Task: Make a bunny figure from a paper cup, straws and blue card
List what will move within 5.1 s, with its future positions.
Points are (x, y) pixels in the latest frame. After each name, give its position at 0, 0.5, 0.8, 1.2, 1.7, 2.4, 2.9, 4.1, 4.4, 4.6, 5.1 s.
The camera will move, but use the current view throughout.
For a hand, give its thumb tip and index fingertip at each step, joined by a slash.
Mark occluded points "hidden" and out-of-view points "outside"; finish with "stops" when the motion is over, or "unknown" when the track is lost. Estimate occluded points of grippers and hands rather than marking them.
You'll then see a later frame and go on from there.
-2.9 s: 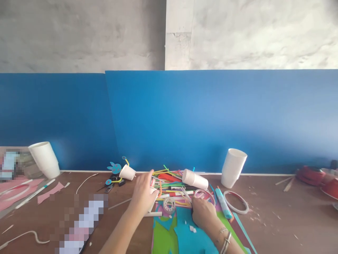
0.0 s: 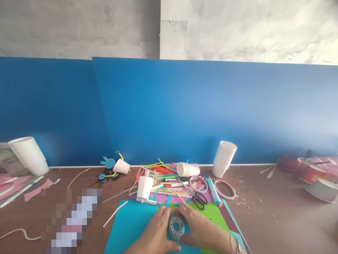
white marker with purple end: (147, 202) (147, 202) (147, 202) (147, 202) (147, 202) (146, 201) (165, 195) (184, 189) (186, 191) (186, 192) (189, 194)
left hand: (178, 252)/(173, 211) (178, 244)/(175, 221) (178, 244)/(175, 221) (179, 242)/(176, 220) (179, 247)/(174, 213) (180, 243)/(178, 211) (171, 217)/(169, 211) (157, 209)/(173, 200) (182, 242)/(178, 207) (178, 242)/(179, 217) (177, 247)/(179, 220)
right hand: (186, 241)/(177, 221) (202, 193)/(197, 194) (205, 184)/(199, 186) (183, 185)/(179, 188) (174, 186)/(170, 185) (155, 207)/(155, 202) (173, 191)/(172, 191) (189, 182)/(184, 185) (189, 187)/(183, 188) (189, 191)/(184, 191) (188, 192)/(182, 194)

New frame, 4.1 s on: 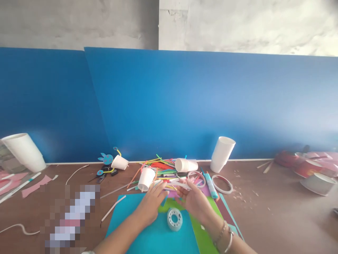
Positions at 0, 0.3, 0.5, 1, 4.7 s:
clear tape roll: (175, 219) (175, 219) (175, 220) (177, 224) (178, 226)
white marker with purple end: (181, 185) (184, 188) (184, 190) (186, 194) (199, 216)
left hand: (156, 203)/(171, 195) (179, 235)/(175, 202) (175, 235)/(177, 211) (175, 240)/(177, 214) (179, 238)/(182, 236)
right hand: (187, 178)/(182, 181) (187, 182)/(181, 183) (187, 186)/(182, 186) (185, 187)/(180, 189) (190, 209)/(200, 221)

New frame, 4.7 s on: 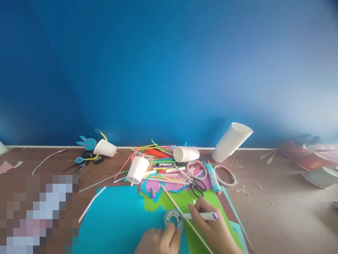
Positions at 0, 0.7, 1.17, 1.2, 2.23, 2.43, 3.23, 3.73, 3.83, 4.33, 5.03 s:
clear tape roll: (173, 221) (176, 221) hidden hidden hidden hidden hidden hidden hidden hidden (178, 230)
white marker with purple end: (201, 216) (225, 253) outside outside hidden hidden outside (205, 243) (204, 236) (202, 222) (206, 210)
left hand: (175, 235)/(177, 231) (173, 232)/(174, 242) (173, 233)/(173, 233) (173, 232)/(174, 232) (171, 234)/(177, 233) (172, 233)/(177, 231) (174, 229)/(178, 228) (175, 230)/(177, 227) (175, 231)/(176, 229) (174, 233)/(176, 234) (171, 236)/(182, 229)
right hand: (189, 205)/(200, 219) (209, 231)/(212, 252) outside outside (160, 247)/(154, 237) unknown

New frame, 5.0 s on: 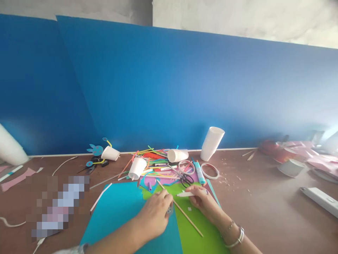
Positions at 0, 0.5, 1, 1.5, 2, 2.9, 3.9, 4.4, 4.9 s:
clear tape roll: (169, 208) (166, 206) (165, 238) (166, 235) (170, 230) (170, 226) (169, 224) (168, 223) (166, 224)
white marker with purple end: (190, 193) (191, 192) (191, 194) (191, 196) (192, 196) (192, 194) (184, 225) (183, 239) (172, 240)
left hand: (164, 212)/(172, 208) (165, 215)/(172, 192) (159, 253)/(171, 216) outside/(166, 214) (167, 251)/(170, 218) (167, 240)/(168, 215) (171, 236)/(172, 215) (169, 236)/(172, 216) (163, 237)/(171, 221)
right hand: (190, 189)/(187, 193) (189, 189)/(184, 191) (185, 188)/(187, 195) (186, 190)/(187, 197) (186, 190)/(187, 197) (187, 190)/(186, 194) (181, 228)/(176, 228) (179, 234)/(173, 237) (172, 238)/(167, 231)

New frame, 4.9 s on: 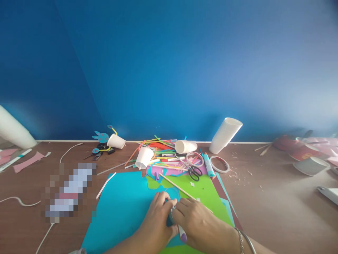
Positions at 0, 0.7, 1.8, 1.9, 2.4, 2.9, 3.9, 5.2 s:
clear tape roll: (173, 214) (178, 214) (177, 213) (177, 214) (176, 214) (180, 228) stops
white marker with purple end: (181, 230) (179, 195) (198, 189) (198, 191) (198, 197) (197, 199) (196, 253) (194, 227)
left hand: (170, 225)/(178, 212) (181, 228)/(178, 207) (181, 228)/(178, 202) (180, 228)/(178, 203) (176, 233)/(177, 206) (181, 251)/(180, 220) (182, 241)/(180, 221) (183, 247)/(180, 221)
right hand: (180, 228)/(176, 221) (181, 204)/(187, 205) (197, 185)/(193, 188) (196, 187)/(192, 189) (193, 195)/(188, 197) (191, 196)/(188, 198) (189, 240)/(189, 249) (186, 225)/(189, 232)

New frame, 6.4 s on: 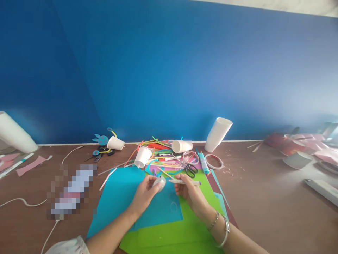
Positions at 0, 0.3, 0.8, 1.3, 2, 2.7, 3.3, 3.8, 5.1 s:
white marker with purple end: (184, 182) (185, 184) (183, 196) (183, 209) (181, 208) (181, 206) (181, 204) (181, 205) (183, 207)
left hand: (162, 182)/(159, 183) (157, 176)/(155, 178) (156, 177)/(156, 179) stops
right hand: (180, 174)/(176, 180) (178, 177)/(177, 184) (173, 191)/(179, 197) (172, 205)/(179, 208) (171, 208)/(178, 210) (170, 202)/(176, 206) (170, 199)/(177, 204) (171, 199)/(178, 204) (174, 204)/(181, 208)

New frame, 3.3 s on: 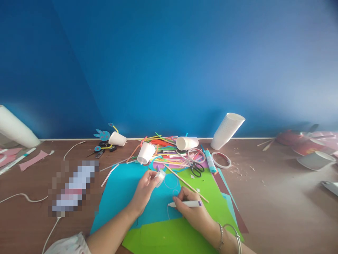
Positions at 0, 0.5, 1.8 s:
right hand: (174, 198)/(182, 204) (175, 198)/(182, 204) (179, 204)/(186, 208)

